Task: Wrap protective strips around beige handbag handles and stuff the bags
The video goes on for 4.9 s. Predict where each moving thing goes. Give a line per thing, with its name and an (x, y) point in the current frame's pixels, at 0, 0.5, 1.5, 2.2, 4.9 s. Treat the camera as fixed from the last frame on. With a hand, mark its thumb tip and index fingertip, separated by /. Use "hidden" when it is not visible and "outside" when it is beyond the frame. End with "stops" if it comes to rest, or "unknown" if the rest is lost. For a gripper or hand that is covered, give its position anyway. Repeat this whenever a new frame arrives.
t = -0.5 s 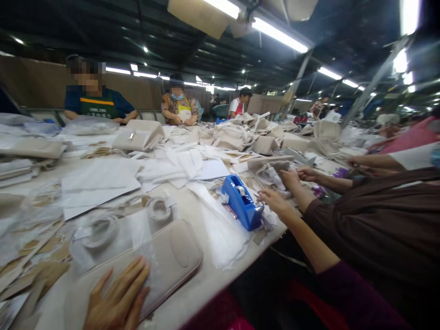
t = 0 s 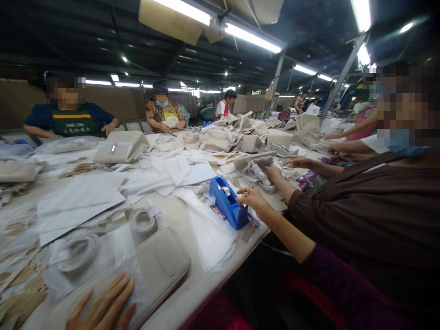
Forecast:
beige handbag: (122, 289) (122, 287) (128, 297) (130, 299) (135, 293)
translucent white protective strip: (130, 276) (129, 275) (122, 301) (116, 299) (131, 289)
piece of clear tape: (238, 198) (248, 219) (98, 279) hidden hidden
right hand: (235, 199)/(237, 194) (249, 220)/(250, 222) (108, 274)/(116, 271) unknown

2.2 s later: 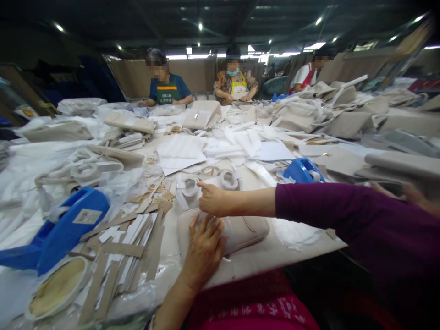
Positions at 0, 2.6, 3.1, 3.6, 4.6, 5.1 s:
beige handbag: (223, 229) (222, 229) (217, 222) (228, 240) (237, 207) (219, 192)
translucent white protective strip: (217, 225) (220, 224) (217, 216) (229, 238) hidden hidden

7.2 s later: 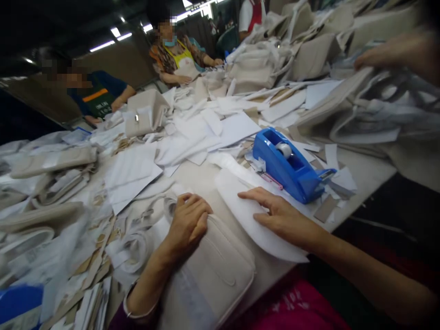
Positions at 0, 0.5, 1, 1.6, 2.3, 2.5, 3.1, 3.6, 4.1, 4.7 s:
beige handbag: (199, 275) (211, 266) (208, 253) (211, 267) (209, 266) (207, 266) (209, 269) (205, 270) (188, 294) (200, 288)
translucent white protective strip: (192, 295) (195, 280) (196, 281) (199, 282) (197, 283) (193, 285) (193, 284) (192, 289) (182, 301) (197, 279)
curved white foam insert: (253, 218) (259, 232) (245, 236) (250, 236) (226, 220) (232, 227) (233, 229) hidden hidden hidden
left hand: (205, 215)/(212, 219) (201, 214)/(207, 220) (204, 214)/(210, 221) (218, 226)/(227, 221) (218, 228)/(225, 210) (217, 226)/(225, 211) (222, 225)/(225, 228) (221, 220)/(223, 224) unknown
right hand: (256, 216)/(235, 196) (261, 230)/(233, 213) (241, 231)/(213, 216) (275, 244)/(251, 239) (236, 234)/(236, 228) (233, 230)/(231, 224) (238, 235)/(232, 230) (248, 247)/(243, 247) (188, 206)/(197, 178) (186, 228)/(188, 199)

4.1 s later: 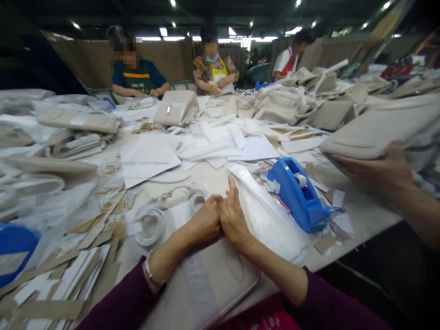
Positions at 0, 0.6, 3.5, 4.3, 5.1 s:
beige handbag: (203, 270) (199, 276) (198, 234) (156, 321) (186, 322)
translucent white protective strip: (197, 275) (198, 267) (199, 218) hidden (193, 329)
curved white foam insert: hidden hidden (198, 131) outside outside
right hand: (218, 197)/(229, 176) (204, 216)/(211, 192) (138, 276)/(154, 273) (132, 271)/(150, 276) (132, 279)/(157, 275)

